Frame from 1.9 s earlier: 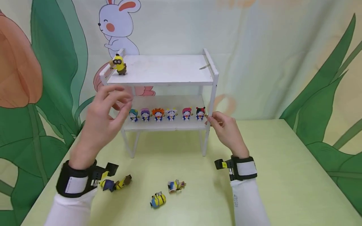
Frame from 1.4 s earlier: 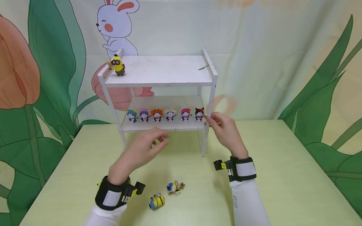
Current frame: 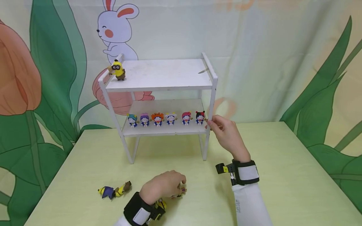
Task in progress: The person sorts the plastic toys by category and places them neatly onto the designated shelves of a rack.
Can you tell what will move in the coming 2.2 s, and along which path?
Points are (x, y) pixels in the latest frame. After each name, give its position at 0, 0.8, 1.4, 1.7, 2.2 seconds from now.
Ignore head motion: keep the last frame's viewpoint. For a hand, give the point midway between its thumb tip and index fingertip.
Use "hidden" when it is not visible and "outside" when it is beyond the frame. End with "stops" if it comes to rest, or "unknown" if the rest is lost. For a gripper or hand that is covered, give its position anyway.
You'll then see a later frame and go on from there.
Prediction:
minion figure with crown: (181, 188) (181, 187) (177, 178) (173, 163) (166, 124)
left hand: (180, 181) (176, 184) (177, 172) (173, 158) (168, 122)

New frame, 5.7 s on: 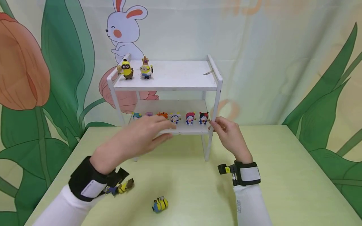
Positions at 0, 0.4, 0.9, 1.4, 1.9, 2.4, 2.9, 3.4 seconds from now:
minion figure with guitar: (160, 205) (160, 205) (165, 203) (164, 203) (165, 185) (167, 163) (173, 137) (171, 86)
left hand: (170, 132) (170, 171) (166, 196) (162, 196) (166, 180) (173, 165) (178, 142) (177, 97)

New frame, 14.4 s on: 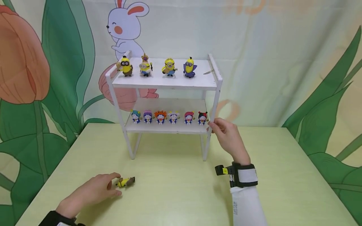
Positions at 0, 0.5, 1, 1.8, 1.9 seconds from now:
minion figure in brown outfit: (126, 182) (128, 183) (134, 179) (160, 123) hidden
left hand: (125, 177) (129, 179) (133, 171) (156, 121) unknown

